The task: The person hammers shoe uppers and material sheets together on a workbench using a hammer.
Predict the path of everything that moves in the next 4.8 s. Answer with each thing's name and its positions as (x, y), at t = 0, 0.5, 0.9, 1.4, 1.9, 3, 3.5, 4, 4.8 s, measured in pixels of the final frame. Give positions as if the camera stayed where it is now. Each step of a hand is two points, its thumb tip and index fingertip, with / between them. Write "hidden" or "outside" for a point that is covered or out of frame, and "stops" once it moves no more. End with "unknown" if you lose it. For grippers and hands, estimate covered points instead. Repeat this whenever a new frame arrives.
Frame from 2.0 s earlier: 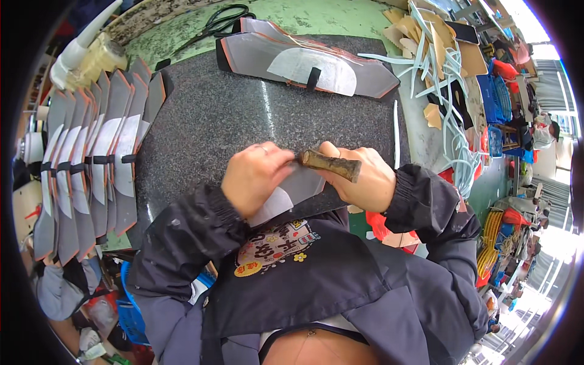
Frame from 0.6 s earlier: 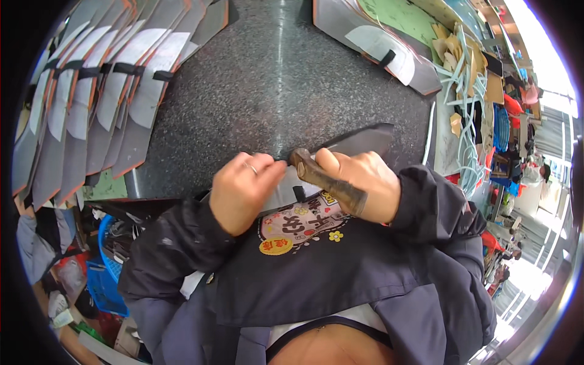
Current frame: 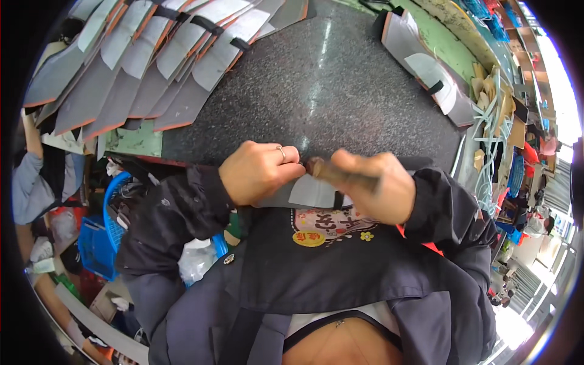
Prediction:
rusty metal hammer: (343, 176) (370, 176) (358, 176) (339, 181) (470, 64) (460, 102) (391, 208) (414, 169) (403, 179)
grey shoe upper with white patch: (321, 190) (366, 167) (364, 161) (360, 161) outside (92, 19) stops
grey shoe upper with white patch: (432, 76) (432, 76) (432, 76) (432, 76) (432, 76) (364, 170) (347, 178) (354, 181) (354, 186)
left hand: (293, 179)/(302, 170) (305, 169)/(317, 158) (294, 172)/(299, 153) (297, 182)/(302, 163) (183, 31)/outside (355, 161)/(341, 151) (385, 154)/(384, 146) (371, 160)/(379, 147) (335, 180)/(349, 166)
right hand: (340, 183)/(340, 171) (368, 177)/(357, 165) (351, 182)/(349, 160) (334, 180)/(325, 159) (455, 67)/(454, 67) (442, 109)/(439, 95) (391, 206)/(399, 197) (407, 175)/(415, 164) (389, 186)/(385, 164)

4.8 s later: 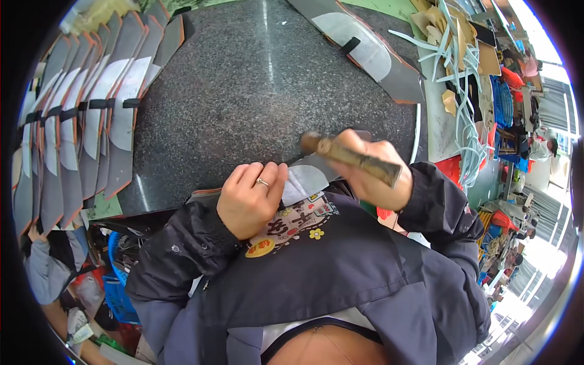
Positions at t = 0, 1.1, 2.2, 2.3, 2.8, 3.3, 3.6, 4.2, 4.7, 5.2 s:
rusty metal hammer: (352, 159) (299, 166) (280, 192) (277, 188) (247, 201) (402, 23) (414, 49) (395, 137) (356, 190) (364, 153)
grey shoe upper with white patch: (292, 184) (281, 180) (284, 164) (287, 161) (287, 160) (257, 97) (45, 130) (40, 133) stops
grey shoe upper with white patch: (356, 44) (356, 44) (356, 44) (356, 44) (356, 44) (356, 44) (358, 46) (282, 172) (291, 182) (292, 184)
left hand: (272, 183)/(280, 166) (240, 189)/(246, 178) (222, 193)/(212, 178) (222, 200)/(213, 190) (220, 202)/(214, 196) (155, 144)/(157, 115) (48, 183)/(37, 165) (279, 182)/(247, 162) (328, 145)/(327, 137) (316, 155)/(321, 138)
right hand: (338, 171)/(323, 149) (288, 177)/(275, 164) (278, 200)/(253, 173) (273, 197)/(252, 173) (240, 201)/(225, 187) (377, 38)/(388, 29) (395, 71)/(400, 56) (372, 146)/(381, 138) (354, 196)/(354, 176) (360, 159)/(361, 141)

